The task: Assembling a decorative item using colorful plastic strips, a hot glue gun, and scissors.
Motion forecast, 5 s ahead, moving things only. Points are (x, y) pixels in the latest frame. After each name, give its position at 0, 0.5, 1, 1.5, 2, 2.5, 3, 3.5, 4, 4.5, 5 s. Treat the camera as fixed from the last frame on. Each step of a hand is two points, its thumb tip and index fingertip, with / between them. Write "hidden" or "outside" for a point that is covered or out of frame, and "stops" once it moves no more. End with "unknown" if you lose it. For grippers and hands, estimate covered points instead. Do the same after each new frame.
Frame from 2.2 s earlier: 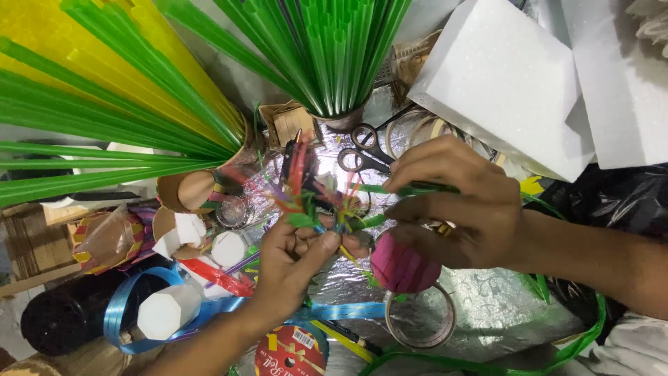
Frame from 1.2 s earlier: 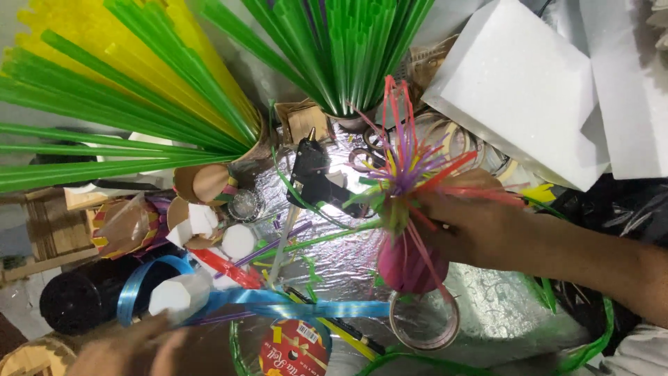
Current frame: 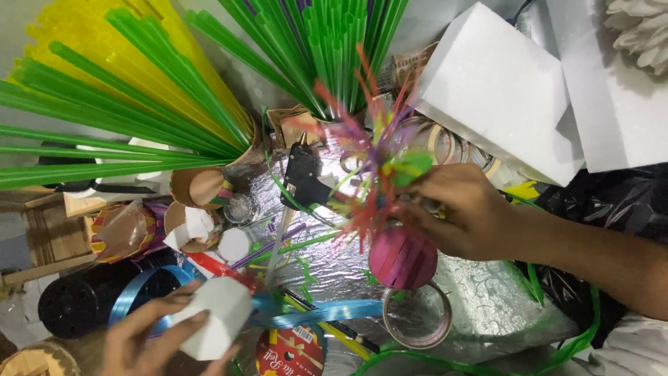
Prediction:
colorful plastic straw flower bunch: (378, 172) (393, 195) (336, 241) (369, 226) (406, 238) (392, 269) (373, 283) (348, 279) (343, 261) (331, 233) (277, 203)
small white faceted foam block: (214, 316) (331, 268) (328, 265) (325, 260) (321, 256) (316, 260) (309, 253) (308, 248) (301, 254) (293, 260) (277, 252)
left hand: (239, 343)/(212, 306) (346, 288)/(337, 252) (340, 271)/(341, 237) (358, 236)/(358, 226) (328, 252)/(340, 222) (329, 276)/(328, 245) (327, 276)/(323, 247) (321, 276)/(324, 243) (320, 266)/(330, 234) (322, 258)/(328, 250) (300, 263)/(303, 217)
right hand: (403, 212)/(398, 215) (414, 199)/(404, 192) (387, 247)/(361, 238) (387, 254)/(370, 252) (401, 211)/(362, 238) (382, 219)/(361, 233) (348, 284)/(328, 260) (344, 277)/(322, 249) (338, 260)/(323, 237) (346, 248)/(328, 225) (357, 254)/(329, 194)

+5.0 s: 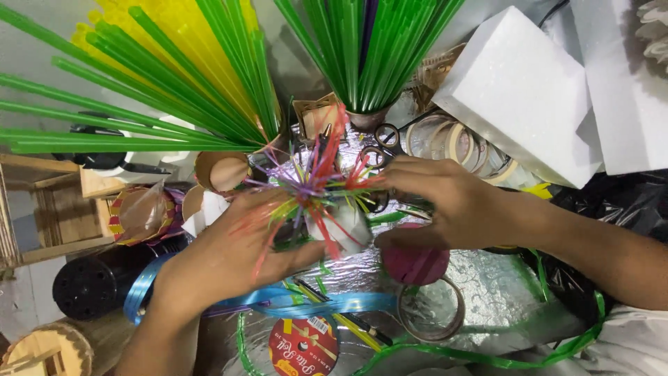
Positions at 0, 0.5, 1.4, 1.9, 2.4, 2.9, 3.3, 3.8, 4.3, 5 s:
colorful plastic straw flower bunch: (311, 190) (349, 264) (352, 279) (310, 218) (319, 199) (434, 115) (441, 79) (419, 115) (401, 140) (485, 125)
small white faceted foam block: (340, 228) (346, 230) (346, 237) (350, 241) (370, 214) (383, 193) (387, 186) (380, 191) (375, 196) (393, 181)
left hand: (333, 249)/(335, 205) (318, 269)/(353, 210) (306, 273)/(345, 222) (314, 261)/(330, 247) (355, 253)/(356, 193) (322, 234)/(316, 230) (330, 237)/(317, 239) (332, 234)/(331, 222) (328, 221)/(319, 219) (319, 233)/(299, 203)
right hand: (384, 244)/(360, 184) (412, 185)/(397, 174) (415, 272)/(383, 228) (412, 297)/(377, 237) (382, 257)/(374, 201) (400, 227)/(395, 170) (408, 215)/(390, 167) (393, 227)/(385, 165) (391, 233)/(382, 163) (409, 220)/(409, 172)

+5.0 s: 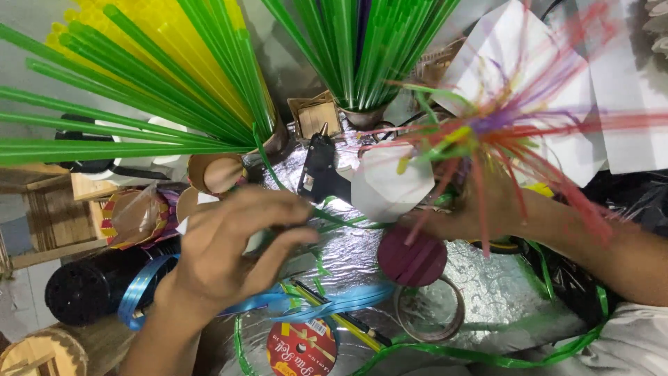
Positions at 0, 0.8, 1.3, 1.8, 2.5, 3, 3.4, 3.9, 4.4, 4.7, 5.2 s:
colorful plastic straw flower bunch: (485, 125) (321, 278) (327, 300) (332, 297) stops
small white faceted foam block: (390, 183) (340, 235) (335, 256) stops
long green plastic strip: (541, 261) (541, 261) (541, 261) (541, 261) (541, 261) (541, 261) (541, 261) (541, 261) (541, 261) (541, 261) (428, 188)
left hand: (315, 238)/(293, 208) (278, 286)/(333, 222) (274, 291)/(326, 248) (269, 289)/(298, 228) (334, 288)/(269, 296) (317, 256)/(301, 254) (332, 290)/(291, 284) (309, 303)/(284, 295) (318, 272)/(271, 280) (328, 280)/(282, 267) (318, 276)/(282, 265)
right hand: (408, 221)/(407, 172) (418, 203)/(422, 196) (441, 220)/(475, 206) (479, 249)/(461, 220) (447, 227)/(457, 216) (436, 223)/(460, 216) (441, 203)/(455, 189) (418, 194)/(437, 186) (421, 190)/(445, 181) (449, 163)/(442, 173) (451, 188)/(439, 180)

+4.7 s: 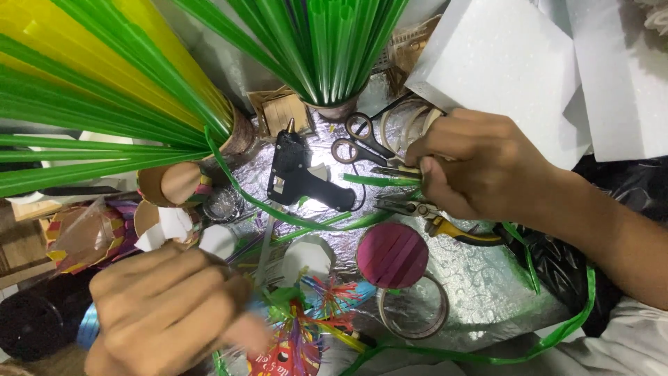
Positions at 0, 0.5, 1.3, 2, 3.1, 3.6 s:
long green plastic strip: (402, 183) (403, 183) (446, 148) (449, 169) (412, 175) (320, 206)
left hand: (285, 308)/(234, 296) (273, 307)/(235, 292) (256, 286)/(255, 269) (233, 264)/(243, 267) (233, 242)/(240, 259) (276, 208)/(270, 172)
right hand: (420, 160)/(415, 169) (427, 182)/(414, 174) (474, 176)/(456, 152) (409, 227)/(396, 220) (432, 191)/(428, 177) (363, 210)/(335, 205)

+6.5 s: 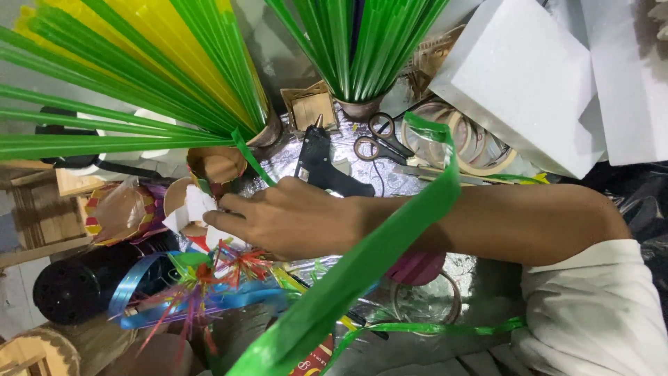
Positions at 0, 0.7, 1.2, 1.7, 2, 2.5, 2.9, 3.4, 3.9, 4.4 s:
long green plastic strip: hidden hidden (533, 260) (393, 234) (389, 226) (373, 234) (378, 228) (384, 234) stops
right hand: (267, 235)/(219, 217) (282, 227)/(238, 205) (545, 343)/(494, 337) (408, 249)/(403, 227) (400, 239)/(400, 232) (396, 235)/(382, 227) (392, 228)/(380, 216) (393, 237)/(391, 227) (401, 226)/(389, 224) (394, 242)/(381, 228)

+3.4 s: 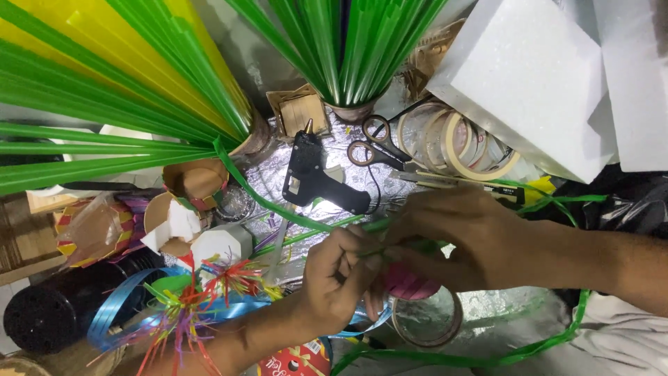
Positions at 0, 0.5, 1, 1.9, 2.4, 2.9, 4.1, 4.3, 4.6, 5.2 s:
long green plastic strip: (381, 252) (385, 254) (383, 253) (374, 240) (369, 238) (377, 239) (383, 252) (379, 241) (375, 241) (379, 228)
left hand: (375, 252)/(370, 267) (375, 255)/(373, 254) (365, 248)/(364, 256) (367, 251)/(376, 247) (356, 244)/(359, 244) (370, 247)/(374, 246) (378, 261)/(365, 254) (378, 251)/(365, 239) (363, 243)/(354, 221) (375, 239)/(371, 227)
right hand: (391, 256)/(389, 245) (400, 244)/(386, 241) (392, 262)/(378, 246) (395, 243)/(396, 232) (395, 275)/(392, 274) (391, 275)/(397, 260) (425, 315)/(382, 274) (416, 299)/(384, 227) (395, 229)/(397, 236) (393, 223)/(397, 200)

